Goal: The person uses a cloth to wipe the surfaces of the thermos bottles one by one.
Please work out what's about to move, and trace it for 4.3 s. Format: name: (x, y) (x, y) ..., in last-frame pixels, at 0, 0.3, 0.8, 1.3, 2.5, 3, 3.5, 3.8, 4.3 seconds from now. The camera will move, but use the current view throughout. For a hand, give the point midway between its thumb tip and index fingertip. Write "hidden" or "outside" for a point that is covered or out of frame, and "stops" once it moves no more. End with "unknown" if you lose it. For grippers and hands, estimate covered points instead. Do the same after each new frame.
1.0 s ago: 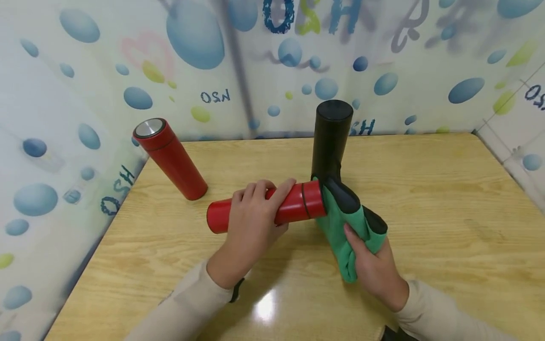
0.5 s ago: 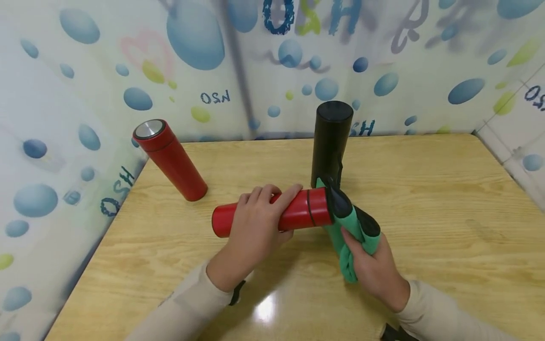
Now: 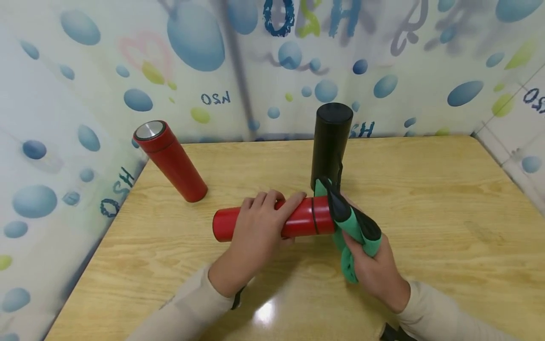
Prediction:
red thermos with silver top: (274, 220) (275, 217) (273, 217) (284, 218) (273, 229) (279, 230) (267, 190) (276, 160) (285, 154)
green cloth with black trim: (351, 229) (352, 228) (351, 229) (352, 223) (330, 252) (330, 253) (317, 261) (317, 267) (316, 267)
left hand: (295, 215) (294, 214) (292, 213) (296, 213) (278, 222) (287, 223) (277, 183) (279, 148) (284, 140)
right hand: (340, 215) (340, 213) (340, 213) (342, 216) (324, 228) (321, 228) (318, 235) (315, 242) (314, 244)

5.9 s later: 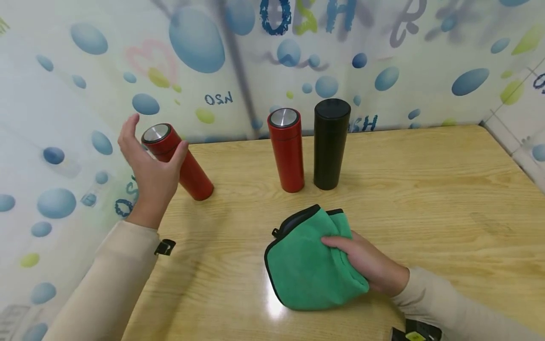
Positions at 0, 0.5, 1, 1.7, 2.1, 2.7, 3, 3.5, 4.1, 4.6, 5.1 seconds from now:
red thermos with silver top: (181, 165) (183, 165) (206, 175) (273, 217) (295, 218) (304, 220) (303, 220) (301, 219) stops
green cloth with black trim: (313, 260) (314, 258) (319, 241) (332, 226) (345, 222) (348, 230) stops
left hand: (158, 128) (160, 130) (189, 143) (272, 194) (296, 201) (307, 204) (304, 204) (303, 205) (303, 204) (302, 201) (301, 200)
right hand: (314, 236) (315, 234) (324, 222) (334, 214) (340, 214) (336, 243) (323, 232) (324, 228) (330, 232) (326, 227) (326, 223)

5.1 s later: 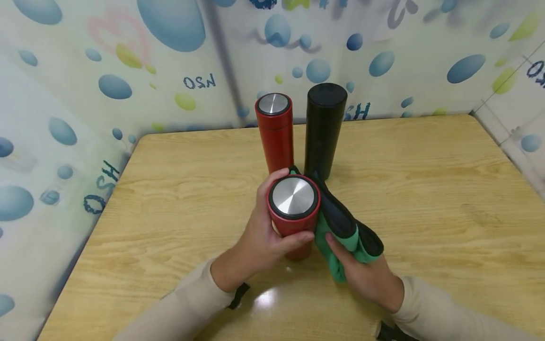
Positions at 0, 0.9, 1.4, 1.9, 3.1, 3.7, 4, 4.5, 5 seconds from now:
right hand: (320, 223) (318, 222) (320, 228) (325, 226) (319, 232) (328, 231) (328, 233) (323, 223) (326, 225)

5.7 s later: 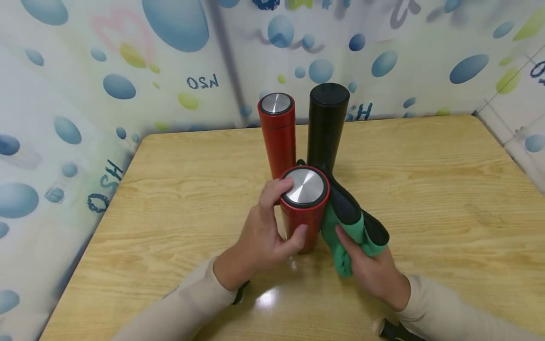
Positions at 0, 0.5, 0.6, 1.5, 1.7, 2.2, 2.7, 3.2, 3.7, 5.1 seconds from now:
right hand: (329, 221) (332, 221) (331, 225) (332, 220) (331, 222) (328, 224) (322, 223) (328, 235) (324, 230) (325, 222)

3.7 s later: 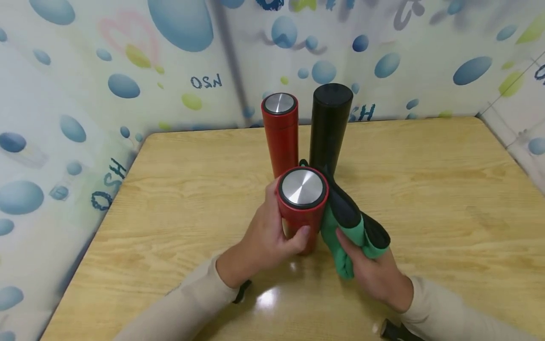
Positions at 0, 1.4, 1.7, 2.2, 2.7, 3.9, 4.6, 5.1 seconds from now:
right hand: (326, 230) (328, 222) (328, 221) (332, 229) (334, 224) (334, 217) (337, 227) (329, 223)

